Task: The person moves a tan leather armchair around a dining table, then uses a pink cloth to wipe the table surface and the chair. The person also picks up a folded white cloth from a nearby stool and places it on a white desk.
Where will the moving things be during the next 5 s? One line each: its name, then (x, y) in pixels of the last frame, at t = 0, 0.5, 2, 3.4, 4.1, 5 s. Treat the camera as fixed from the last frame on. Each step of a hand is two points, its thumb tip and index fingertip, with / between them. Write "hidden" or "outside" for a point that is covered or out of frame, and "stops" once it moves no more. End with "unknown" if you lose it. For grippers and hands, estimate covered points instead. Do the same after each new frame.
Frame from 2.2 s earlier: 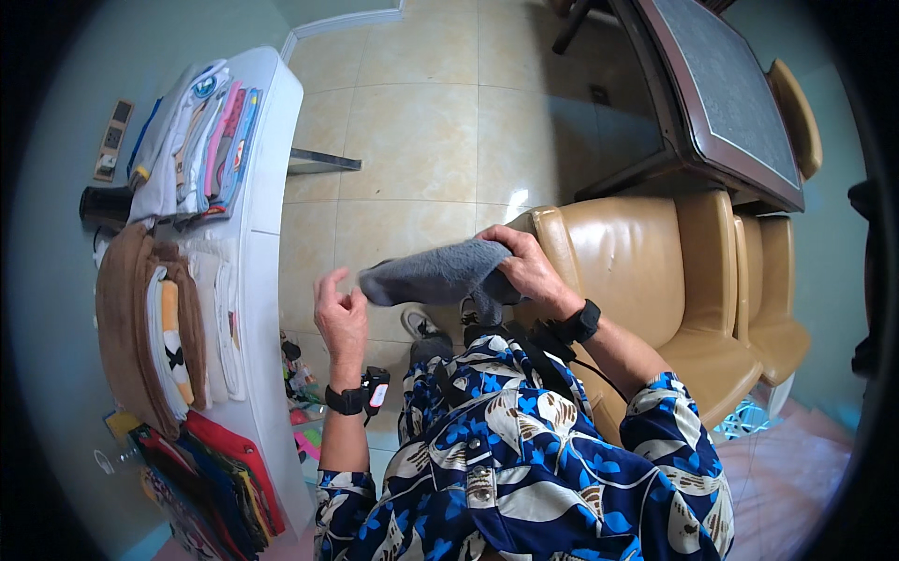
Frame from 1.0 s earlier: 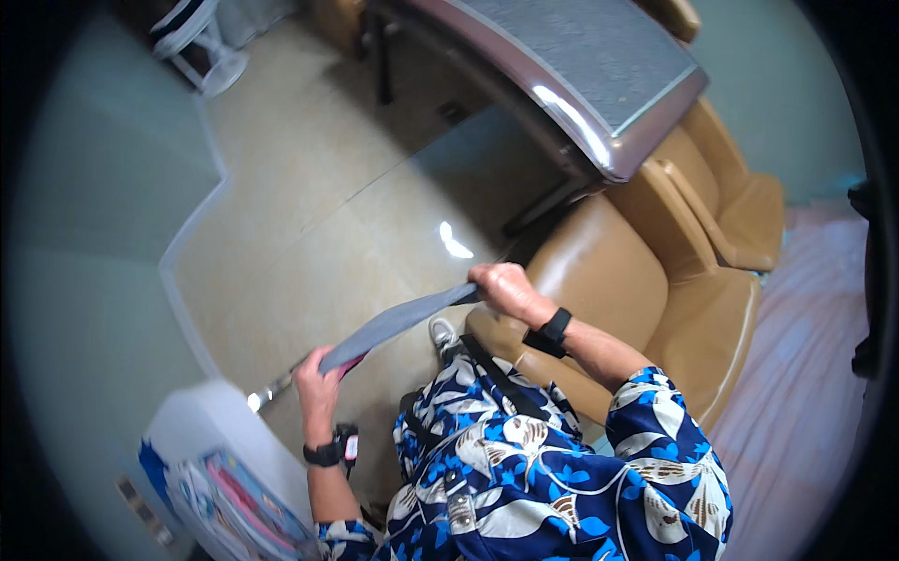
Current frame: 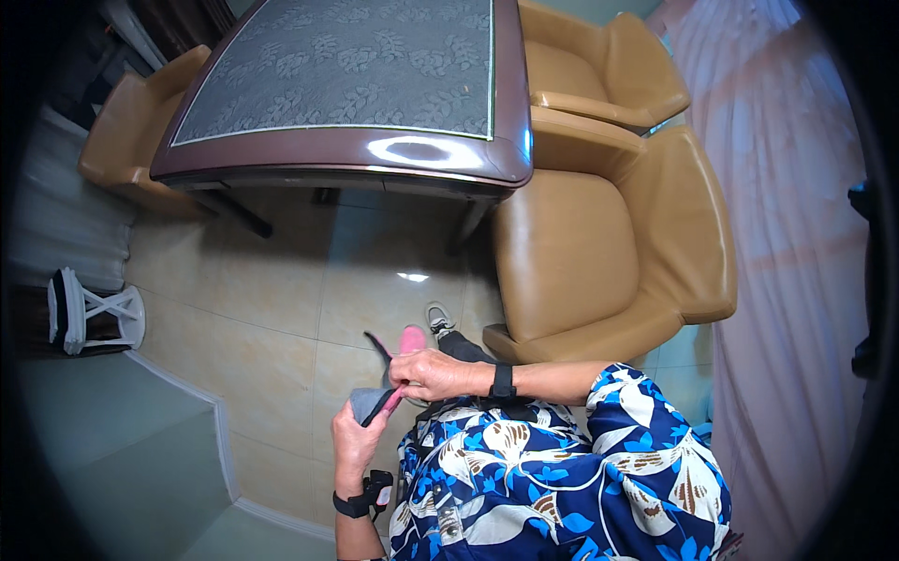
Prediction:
pink and gray cleaning cloth: (382, 393) (369, 290) (394, 148) (428, 154) (493, 160) (503, 74)
left hand: (384, 409)/(374, 402) (388, 318)/(384, 336) (291, 208)/(312, 192) (358, 180)/(360, 170) (394, 161)/(397, 150) (356, 176)/(346, 169)
right hand: (405, 394)/(400, 385) (395, 303)/(390, 297) (488, 206)/(484, 197) (493, 189)/(491, 181) (485, 173)/(513, 148) (503, 45)/(514, 35)

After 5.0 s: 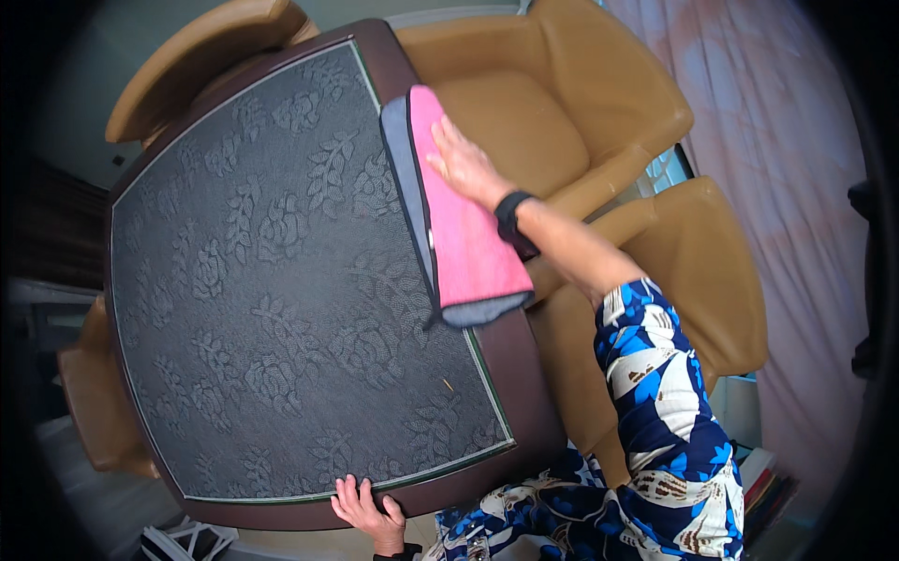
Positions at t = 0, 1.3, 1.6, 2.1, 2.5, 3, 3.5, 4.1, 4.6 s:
pink and gray cleaning cloth: (452, 213) (520, 391) (528, 377) (404, 444) (512, 375) (378, 459) (351, 472) (288, 477) (271, 490)
left hand: (385, 495)/(366, 483) (386, 478)/(365, 464) (398, 455)/(378, 441) (366, 475)/(346, 454) (310, 467)/(289, 455) (315, 473)/(305, 460) (323, 482)/(308, 472) (277, 487)/(256, 483) (262, 501)/(247, 503)
right hand: (428, 160)/(436, 125) (518, 372)/(519, 335) (518, 404)/(529, 378) (424, 477)/(410, 460) (503, 410)/(517, 384) (396, 485)/(375, 472) (360, 493)/(329, 481) (300, 511)/(267, 500) (297, 507)/(263, 506)

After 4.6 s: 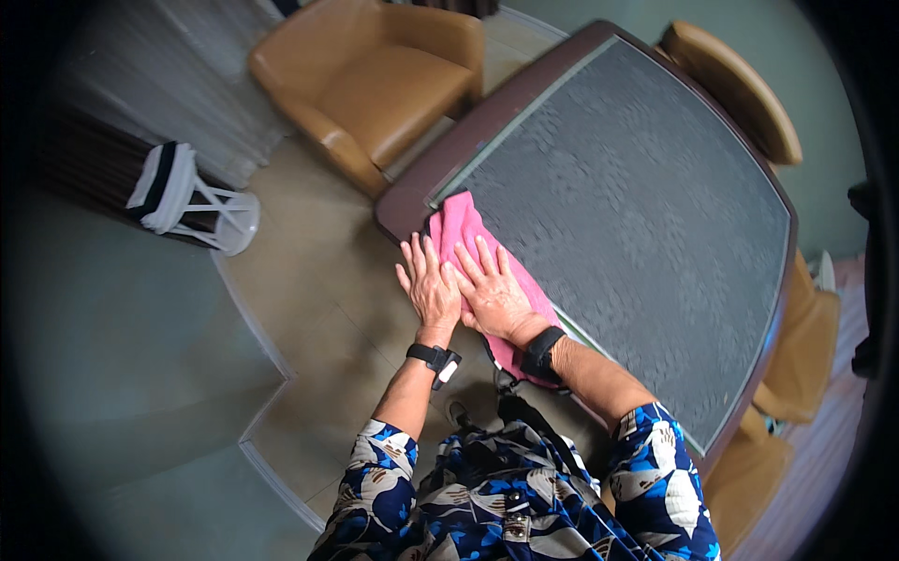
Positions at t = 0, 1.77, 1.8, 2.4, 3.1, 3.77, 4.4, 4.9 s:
pink and gray cleaning cloth: (485, 273) (515, 334) (509, 336) (430, 299) (288, 246) (375, 153) (384, 153) (385, 164)
tan leather armchair: (377, 91) (377, 91) (377, 91) (377, 91) (377, 91) (377, 91) (398, 55) (396, 63)
left hand: (449, 261)/(426, 237) (417, 362)/(418, 361) (406, 364)/(408, 362) (351, 373)/(353, 369) (287, 261)/(286, 236) (295, 173)/(302, 161) (295, 47)/(292, 24) (301, 48)/(298, 28)
right hand: (467, 312)/(449, 264) (477, 283)/(485, 264) (474, 284)/(480, 265) (415, 245)/(428, 238) (282, 229)/(290, 238) (382, 148)/(388, 159) (362, 155)/(380, 149) (367, 168)/(378, 169)

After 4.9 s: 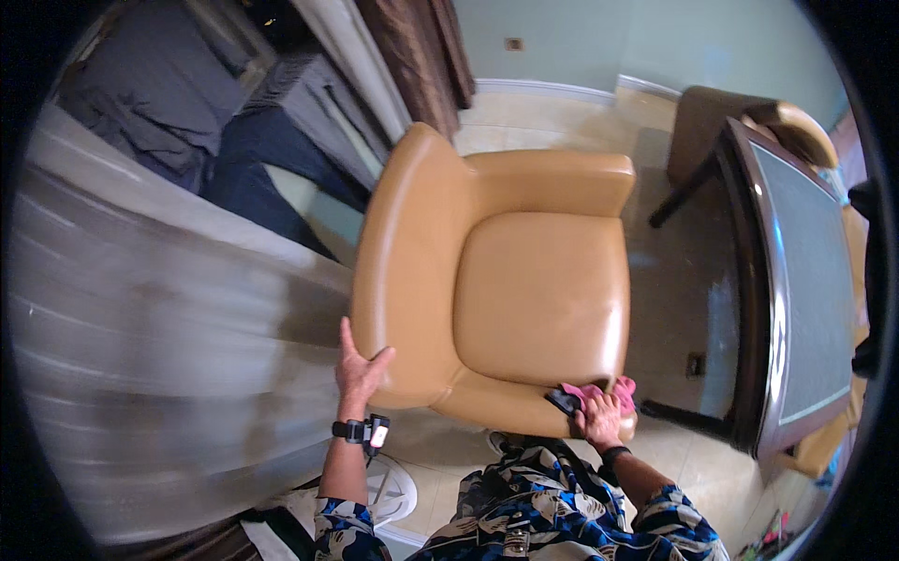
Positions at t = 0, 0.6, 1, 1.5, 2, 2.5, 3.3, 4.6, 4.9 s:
pink and gray cleaning cloth: (590, 398) (600, 398) (665, 439) (631, 427) (585, 449) (617, 446) (646, 438) (606, 466) (546, 457)
tan leather armchair: (494, 288) (495, 285) (503, 287) (497, 282) (505, 294) (524, 305) (534, 307) (543, 314) (543, 306)
left hand: (390, 353)/(342, 319) (393, 354)/(358, 328) (406, 355)/(376, 323) (378, 316)/(369, 294) (365, 263)/(382, 264) (380, 273)/(404, 280) (407, 275)/(437, 280) (454, 307)/(446, 279) (471, 232)/(447, 205)
right hand: (577, 413)/(587, 406) (585, 409)/(593, 401) (679, 439)/(678, 434) (618, 435)/(646, 420) (572, 420)/(580, 447) (603, 421)/(610, 442) (632, 414)/(639, 435) (609, 475)/(613, 471) (545, 475)/(559, 470)

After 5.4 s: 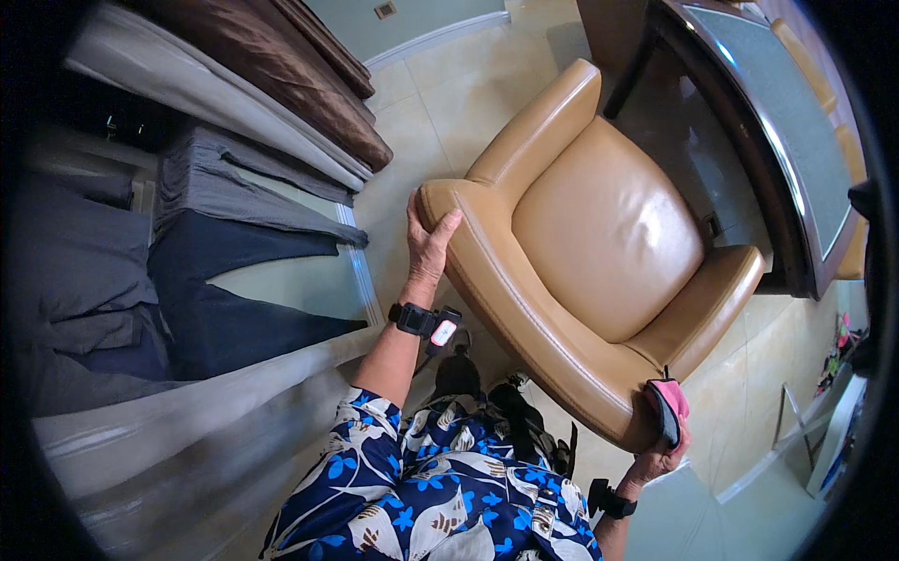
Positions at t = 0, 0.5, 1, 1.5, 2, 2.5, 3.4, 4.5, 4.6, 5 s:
pink and gray cleaning cloth: (667, 410) (672, 435) (663, 426) (679, 348) (689, 331) (701, 340) (707, 336) (582, 440) (584, 448) (670, 474)
tan leather armchair: (587, 259) (584, 270) (601, 240) (623, 203) (637, 199) (641, 200) (650, 196) (728, 340) stops
left hand: (458, 213)/(424, 184) (410, 194)/(436, 184) (463, 93)/(487, 97) (527, 44)/(542, 56) (508, 42)/(529, 56) (505, 51)/(526, 63) (571, 94)/(565, 89) (733, 260)/(728, 249) (752, 285)/(747, 276) (711, 462)/(691, 450)
right hand: (671, 430)/(678, 422) (666, 458)/(671, 454) (659, 445)/(665, 442) (675, 373)/(687, 364) (679, 354)/(695, 354) (690, 359)/(705, 361) (701, 338)/(710, 346) (575, 438)/(575, 434) (577, 445)/(580, 441) (673, 459)/(680, 462)

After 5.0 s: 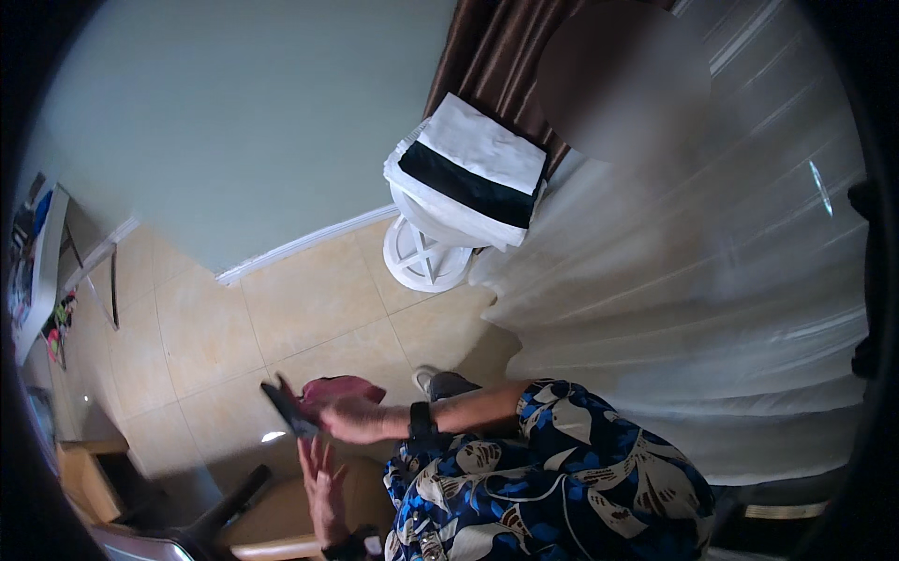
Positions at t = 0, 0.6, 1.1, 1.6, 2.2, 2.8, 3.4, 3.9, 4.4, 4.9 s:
pink and gray cleaning cloth: (316, 401) (322, 349) (327, 360) (296, 354) (310, 370) (335, 363) (339, 380) stops
folded white cloth: (482, 143) (464, 116) (455, 121) (471, 119) (467, 156) (462, 159) (471, 158) (473, 150) (461, 86) (459, 147)
left hand: (315, 469)/(310, 439) (289, 371)/(304, 364) (309, 370)/(304, 372) (275, 363)/(283, 363) (306, 380)/(285, 373) (317, 371)/(322, 373) (340, 394)/(330, 395) (319, 382)/(328, 383) (311, 385)/(320, 387) (323, 380)/(325, 381)
right hand: (328, 427)/(312, 418) (417, 166)/(423, 131) (471, 111)/(467, 119) (512, 85)/(506, 96) (509, 157)/(521, 144) (498, 144)/(502, 138) (524, 140)/(532, 143) (522, 150)/(521, 152) (511, 63)/(507, 71) (516, 161)/(514, 165)

